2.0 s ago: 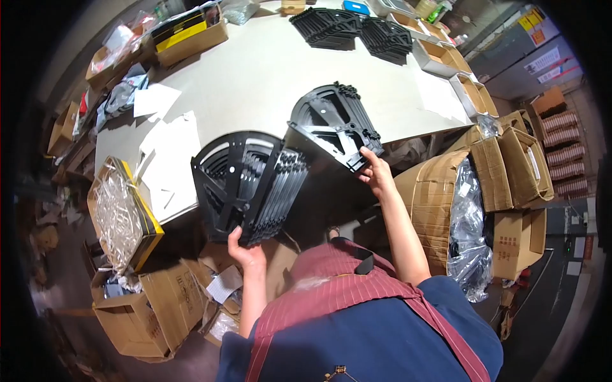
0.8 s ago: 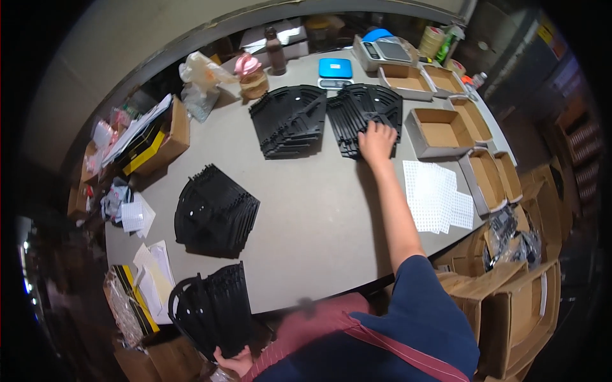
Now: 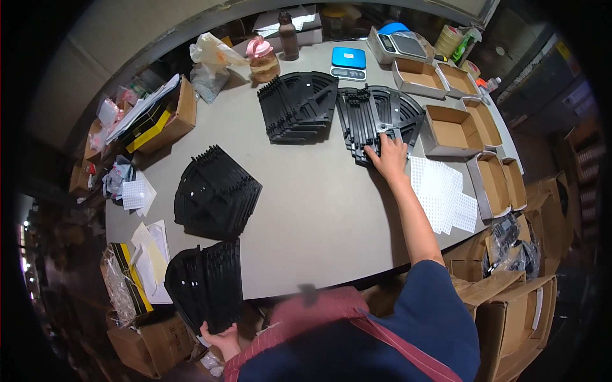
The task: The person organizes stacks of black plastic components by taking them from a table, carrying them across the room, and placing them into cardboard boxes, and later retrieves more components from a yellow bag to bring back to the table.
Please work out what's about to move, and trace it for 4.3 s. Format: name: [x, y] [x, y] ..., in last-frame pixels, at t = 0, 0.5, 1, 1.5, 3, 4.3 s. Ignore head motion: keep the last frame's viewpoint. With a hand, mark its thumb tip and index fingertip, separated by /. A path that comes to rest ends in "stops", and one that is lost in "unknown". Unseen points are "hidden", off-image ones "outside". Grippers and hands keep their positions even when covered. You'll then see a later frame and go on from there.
stack of black fan-shaped plastic parts: [206, 286] [207, 283] [210, 286] [208, 286] [207, 294] outside
stack of black fan-shaped plastic parts: [297, 107] [297, 107] [300, 110] [300, 128] [317, 248] outside
left hand: [204, 322]/[207, 312] [201, 319]/[206, 308] [208, 322]/[211, 311] [207, 320]/[210, 310] [202, 325]/[205, 311] outside
right hand: [368, 149]/[383, 137] [369, 141]/[381, 121] [279, 106]/[294, 89] [280, 131]/[287, 105] [327, 285]/[327, 274] outside

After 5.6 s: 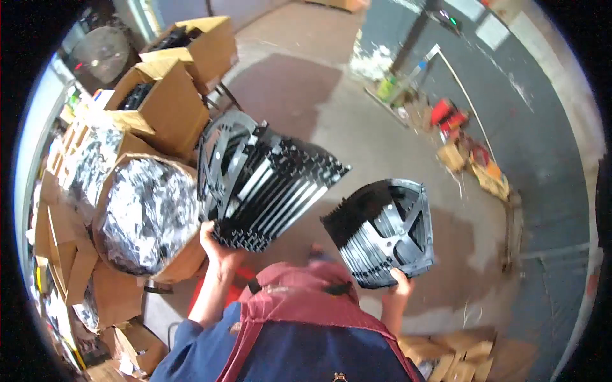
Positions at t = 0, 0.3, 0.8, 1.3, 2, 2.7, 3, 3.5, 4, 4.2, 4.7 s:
stack of black fan-shaped plastic parts: [260, 181] [192, 141] [135, 114] [123, 106] [126, 154] [112, 140] [121, 110] [149, 58] [161, 54] stops
stack of black fan-shaped plastic parts: [382, 232] [350, 123] [236, 47] [183, 26] [140, 82] [155, 98] [144, 71] stops
left hand: [214, 220]/[227, 211] [162, 199]/[173, 182] [124, 150]/[129, 138] [131, 113]/[128, 114] [140, 146]/[138, 159] [119, 142]/[118, 151] [126, 118]/[123, 123] [140, 82]/[143, 84] [147, 75]/[150, 80] stops
right hand: [393, 275]/[396, 265] [387, 151]/[388, 139] [274, 50]/[273, 50] [214, 16]/[208, 19] [157, 66]/[157, 70] [171, 83]/[174, 86] [148, 74]/[153, 81] [164, 29]/[156, 46] [171, 37]/[170, 35] [177, 43]/[173, 41] [182, 36]/[180, 34]

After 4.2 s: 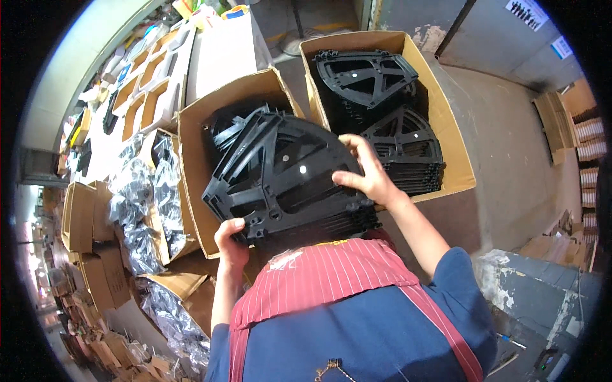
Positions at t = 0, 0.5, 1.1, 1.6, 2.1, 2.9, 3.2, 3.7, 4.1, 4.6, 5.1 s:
stack of black fan-shaped plastic parts: [292, 180] [302, 174] [304, 170] [298, 172] [306, 171] [302, 181] [301, 181] [311, 176] [326, 155] [381, 98] [396, 102]
left hand: [234, 224]/[246, 210] [235, 199]/[253, 193] [240, 204]/[261, 183] [248, 207]/[267, 187] [254, 206]/[268, 189] [255, 204]/[272, 189] [255, 197]/[274, 192] [264, 198]/[275, 191] [251, 156]/[268, 153] [352, 137]/[336, 129] [359, 121]/[367, 122]
right hand: [336, 180]/[340, 142] [357, 181]/[362, 150] [357, 114]/[350, 114] [346, 129]/[348, 118] [342, 110]/[340, 114] [327, 190]/[307, 181] [332, 191]/[322, 178] [373, 171]/[361, 173] [390, 172]/[385, 173] [377, 178]/[409, 146] [376, 201]/[417, 148]

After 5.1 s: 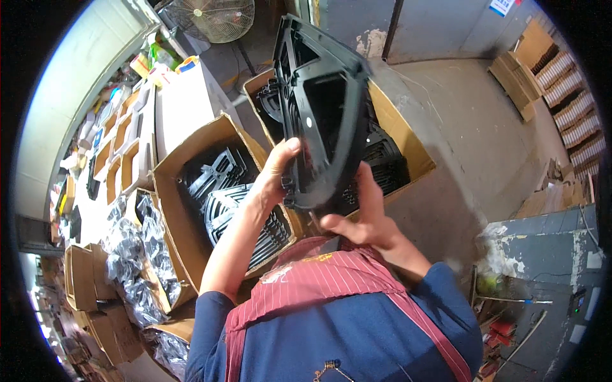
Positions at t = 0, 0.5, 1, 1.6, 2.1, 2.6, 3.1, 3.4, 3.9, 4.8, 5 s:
stack of black fan-shaped plastic parts: [323, 115] [369, 150] [367, 155] [364, 161] [361, 162] [331, 165] [331, 165] [331, 165] hidden hidden hidden
left hand: [295, 141]/[310, 140] [350, 157]/[329, 123] [354, 150]/[336, 134] [348, 159]/[327, 124] [350, 159]/[339, 143] [303, 228]/[301, 218] [301, 373]/[296, 369] outside outside outside outside
right hand: [328, 209]/[354, 150] [437, 146]/[406, 142] [415, 151]/[389, 153] [399, 187]/[396, 192] [396, 189]/[395, 177] [362, 193]/[361, 187] [281, 367]/[282, 358] outside outside outside outside

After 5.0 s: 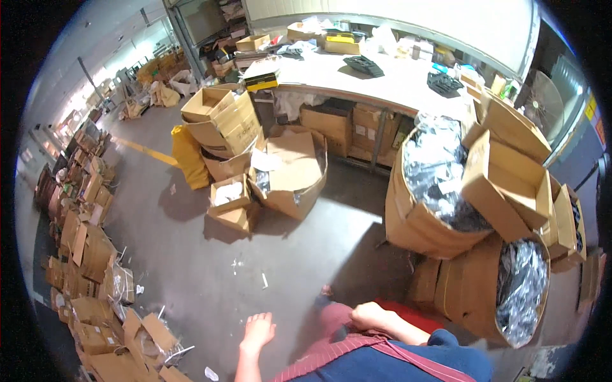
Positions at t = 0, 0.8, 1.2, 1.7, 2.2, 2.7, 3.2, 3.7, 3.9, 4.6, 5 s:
stack of black fan-shaped plastic parts: [445, 84] [445, 84] [445, 84] [438, 78] [439, 81] [437, 80] [422, 82] [422, 85] [423, 82] [417, 81] [411, 82]
left hand: [275, 326]/[270, 317] [297, 157]/[295, 155] [378, 90]/[380, 86] [411, 78]/[407, 74] [425, 76]/[426, 76] [415, 81]/[419, 80] [407, 81]/[409, 80] [409, 82]/[409, 81] [409, 82]/[409, 81] [410, 83]/[406, 80] [405, 86]/[400, 81]
right hand: [349, 324]/[355, 319] [375, 108]/[380, 110] [419, 87]/[423, 89] [452, 92]/[448, 96] [445, 90]/[445, 94] [444, 94]/[447, 96] [430, 98]/[433, 103] [432, 103]/[435, 108] [432, 100]/[435, 105] [422, 96]/[425, 103] [416, 97]/[417, 101]

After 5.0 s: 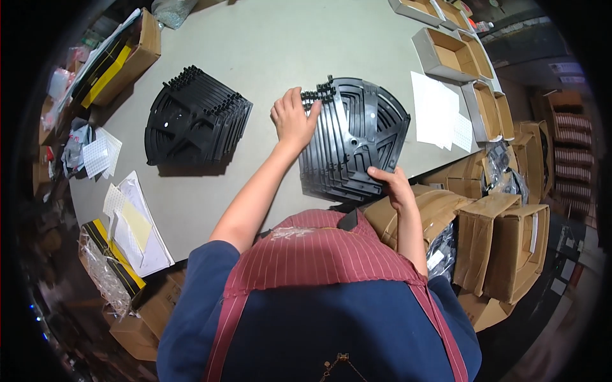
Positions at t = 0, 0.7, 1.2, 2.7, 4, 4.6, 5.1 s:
stack of black fan-shaped plastic parts: [197, 118] [197, 118] [197, 118] [197, 118] [197, 118] [204, 216] [208, 213]
stack of black fan-shaped plastic parts: [353, 139] [350, 147] [339, 187] [342, 220] [337, 214] [339, 214] [338, 219]
left hand: [319, 106]/[298, 90] [320, 107]/[299, 91] [308, 133]/[293, 119] [205, 241]/[193, 235] [216, 225]/[219, 226] [208, 270]/[215, 254] [210, 255]/[216, 243]
right hand: [372, 171]/[370, 165] [370, 175]/[366, 171] [365, 220]/[350, 212] [359, 215]/[354, 214] [360, 211]/[351, 208] [363, 210]/[355, 207] [361, 220]/[354, 215]

